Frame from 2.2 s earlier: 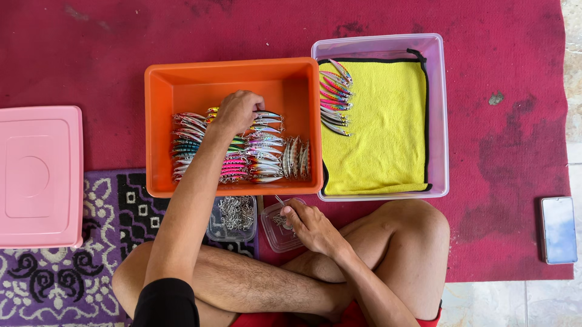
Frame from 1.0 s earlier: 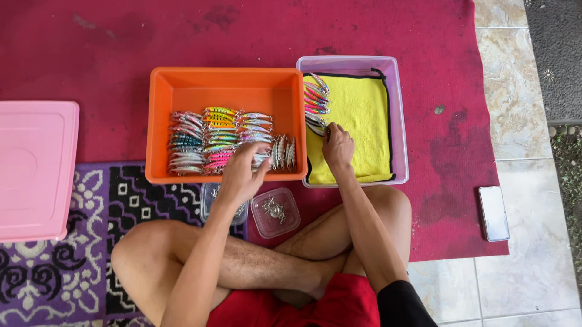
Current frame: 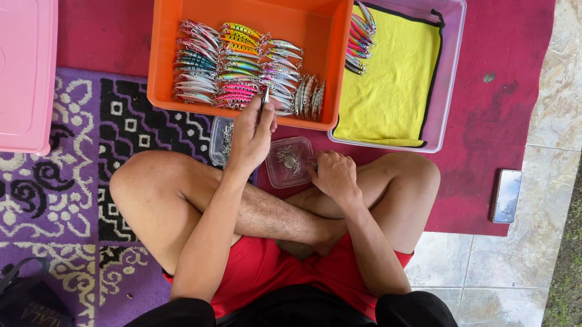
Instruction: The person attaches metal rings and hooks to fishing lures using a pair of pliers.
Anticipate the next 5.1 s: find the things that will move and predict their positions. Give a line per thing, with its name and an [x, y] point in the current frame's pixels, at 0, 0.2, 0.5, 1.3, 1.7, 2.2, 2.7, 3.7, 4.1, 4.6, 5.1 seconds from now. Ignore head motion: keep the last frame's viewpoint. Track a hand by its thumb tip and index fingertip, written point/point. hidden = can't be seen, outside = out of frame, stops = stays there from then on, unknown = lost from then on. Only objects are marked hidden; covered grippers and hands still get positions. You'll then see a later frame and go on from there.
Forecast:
black-handled metal pliers: [314, 164] [310, 164] [320, 166] [320, 163] [319, 163] [319, 165] [324, 163] [308, 167] [329, 161] [332, 147] [344, 149]
silver lure with black back: [266, 98] [268, 97] [282, 116] [286, 126] [285, 128] [285, 128] [287, 131] [278, 131] [287, 135] [289, 129] [292, 130]
small metal hook with ring: hidden hidden hidden hidden hidden hidden hidden [285, 160] [304, 150] [311, 145] [318, 142]
left hand: [268, 105]/[281, 109] [270, 106]/[282, 108] [282, 120]/[290, 133] [288, 130]/[292, 133] [291, 136]/[291, 139] [291, 136]/[295, 135] [289, 137]/[294, 131] [286, 134]/[291, 132] [300, 146]/[307, 141] [316, 141]/[317, 131] [314, 134]/[316, 121]
right hand: [309, 169]/[322, 165] [306, 167]/[320, 165] [305, 170]/[312, 167] [308, 169]/[309, 169] [308, 169]/[311, 167] [306, 171]/[305, 172] [314, 168]/[320, 164] [289, 171]/[289, 165] [312, 163]/[305, 163] [309, 151]/[316, 147] [319, 143]/[332, 147]

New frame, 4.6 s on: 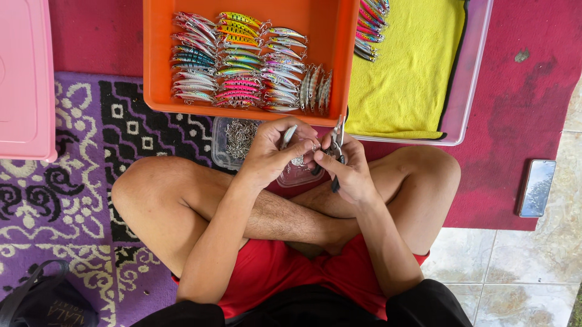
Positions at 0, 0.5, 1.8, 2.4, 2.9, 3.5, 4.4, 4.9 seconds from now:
black-handled metal pliers: [337, 150] [350, 152] [349, 170] [349, 153] [354, 153] [342, 167] [312, 166] [312, 166]
silver lure with black back: [288, 135] [291, 136] [290, 139] [293, 139] [294, 142] [300, 140] [291, 129] [291, 130]
small metal hook with ring: [315, 149] [322, 145] [330, 143] [317, 151] [323, 151] [327, 149] [315, 142] [315, 142]
left hand: [320, 146]/[320, 134] [317, 138]/[319, 123] [322, 148]/[317, 124] [319, 150]/[315, 120] [325, 152]/[324, 128] [325, 151]/[319, 125] [313, 139]/[301, 107] [312, 140]/[302, 108]
right hand: [313, 154]/[320, 149] [323, 145]/[338, 150] [331, 142]/[338, 162] [324, 155]/[337, 156] [326, 152]/[341, 154] [329, 143]/[333, 157] [322, 155]/[302, 171] [322, 154]/[302, 171]

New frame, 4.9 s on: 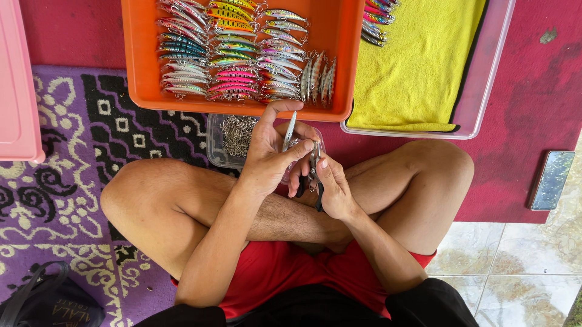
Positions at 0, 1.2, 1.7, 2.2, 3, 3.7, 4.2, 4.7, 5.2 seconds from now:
black-handled metal pliers: [314, 168] [324, 156] [330, 156] [325, 151] [319, 134] [317, 134] [336, 153] [328, 153] [331, 156]
silver lure with black back: [289, 131] [294, 146] [292, 150] [293, 152] [297, 143] [294, 143] [277, 127] [270, 130] [272, 132]
small metal hook with ring: [316, 143] [319, 136] [321, 135] [319, 134] [313, 128] [310, 127] [292, 116] [285, 119] [287, 120]
left hand: [313, 143]/[302, 105] [318, 139]/[330, 130] [313, 134]/[326, 127] [312, 131]/[326, 124] [307, 129]/[320, 117] [302, 133]/[314, 119] [286, 118]/[297, 110] [285, 124]/[286, 106] [286, 126]/[286, 107]
right hand: [324, 156]/[303, 173] [329, 146]/[312, 165] [334, 145]/[319, 170] [329, 146]/[323, 161] [322, 141]/[323, 147] [323, 139]/[322, 158] [319, 153]/[331, 156] [322, 154]/[335, 158] [324, 155]/[337, 161]

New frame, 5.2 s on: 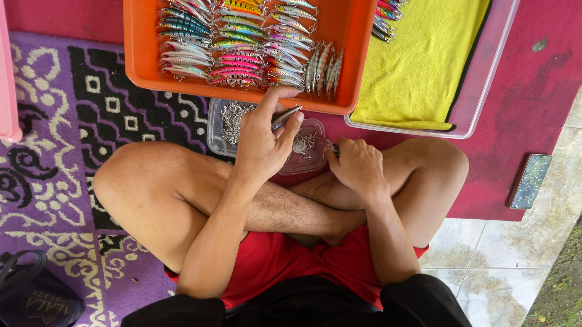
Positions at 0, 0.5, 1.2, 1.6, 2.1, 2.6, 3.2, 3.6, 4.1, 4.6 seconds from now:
black-handled metal pliers: [334, 148] [329, 147] [324, 145] [327, 143] [325, 144] [324, 139] [340, 146] [346, 145] [349, 139] [357, 136]
silver lure with black back: [285, 118] [288, 119] [291, 121] [291, 121] [291, 122] [293, 122] [295, 124] [294, 121] [298, 123] [305, 125]
small metal hook with ring: [301, 107] [304, 109] [306, 111] [308, 112] [307, 113] [310, 114] [312, 113] [309, 106] [310, 108] [320, 109]
small metal hook with ring: hidden hidden hidden hidden hidden hidden [322, 128] [323, 126] [326, 121] [335, 126]
left hand: [299, 113]/[301, 93] [301, 114]/[302, 95] [304, 118]/[306, 98] [303, 118]/[305, 98] [304, 119]/[305, 99] [305, 120]/[306, 102] [313, 129]/[301, 91] [313, 129]/[297, 89] [327, 122]/[300, 86] [332, 136]/[311, 91]
right hand: [327, 146]/[339, 153] [324, 144]/[338, 158] [319, 141]/[333, 156] [324, 144]/[338, 153] [324, 147]/[336, 152] [319, 140]/[332, 144] [328, 148]/[338, 147] [330, 151]/[345, 140] [325, 127]/[334, 126] [335, 132]/[348, 131]

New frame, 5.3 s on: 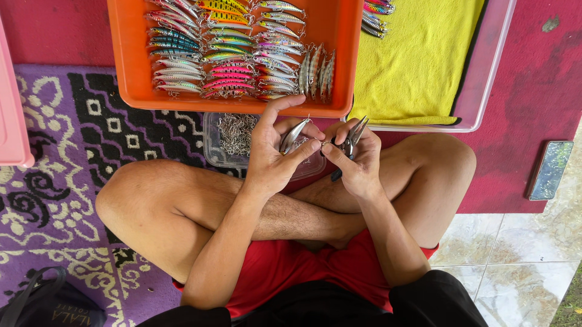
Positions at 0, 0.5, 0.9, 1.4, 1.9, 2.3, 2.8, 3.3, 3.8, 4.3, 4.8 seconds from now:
black-handled metal pliers: [350, 143] [344, 143] [346, 144] [314, 157] [315, 159] [326, 175] [313, 161] [325, 172] [310, 161] stops
small metal hook with ring: [309, 119] [313, 120] [319, 123] [300, 112] [295, 113] [299, 121] [297, 114] [298, 116] [293, 111] stops
small metal hook with ring: [323, 142] [322, 139] [323, 142] [310, 130] [310, 133] [314, 140] [309, 133] [313, 135] [307, 131] stops
left hand: [321, 141]/[305, 97] [319, 141]/[319, 104] [321, 138]/[316, 99] [311, 135]/[291, 101] [311, 139]/[289, 101] [314, 145]/[299, 104] [308, 137]/[284, 108] [312, 141]/[287, 102] [306, 135]/[279, 105] stops
right hand: [323, 145]/[339, 144] [321, 146]/[334, 140] [324, 147]/[336, 142] [314, 159]/[294, 168] [321, 157]/[301, 170] [332, 157]/[319, 192] [317, 151]/[292, 160] [330, 149]/[317, 181] [318, 149]/[293, 164] [319, 153]/[295, 156] [318, 154]/[294, 155]

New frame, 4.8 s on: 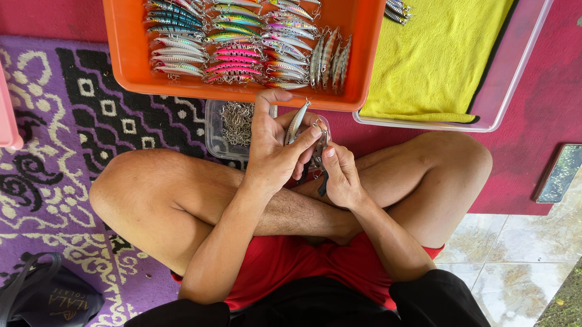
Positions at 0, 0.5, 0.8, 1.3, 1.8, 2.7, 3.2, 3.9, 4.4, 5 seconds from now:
black-handled metal pliers: [319, 155] [318, 154] [327, 152] [344, 144] [337, 145] [335, 155] [339, 153] [331, 145] [327, 137] [328, 159]
silver lure with black back: [296, 124] [295, 123] [292, 126] [320, 120] [311, 107] [320, 115] [321, 117] [318, 117] [314, 112] [313, 113]
small metal hook with ring: [307, 102] [306, 101] [306, 109] [333, 101] [310, 81] [328, 95] [329, 97] [331, 96] [319, 91] [313, 92]
small metal hook with ring: [320, 125] [319, 124] [328, 127] [344, 113] [334, 112] [328, 128] [328, 131] [324, 134] [320, 134] [317, 138]
left hand: [319, 128]/[292, 97] [319, 127]/[291, 97] [318, 126]/[295, 106] [318, 130]/[327, 117] [316, 134]/[313, 110] [325, 135]/[329, 118] [323, 135]/[328, 119] [319, 135]/[323, 121] [321, 128]/[326, 114] [321, 130]/[325, 117]
right hand: [329, 149]/[303, 149] [327, 149]/[301, 147] [333, 139]/[305, 158] [352, 126]/[325, 145] [341, 130]/[322, 155] [336, 137]/[326, 169] [339, 141]/[334, 173] [336, 142]/[336, 167] [328, 138]/[331, 154] [331, 133]/[314, 167]

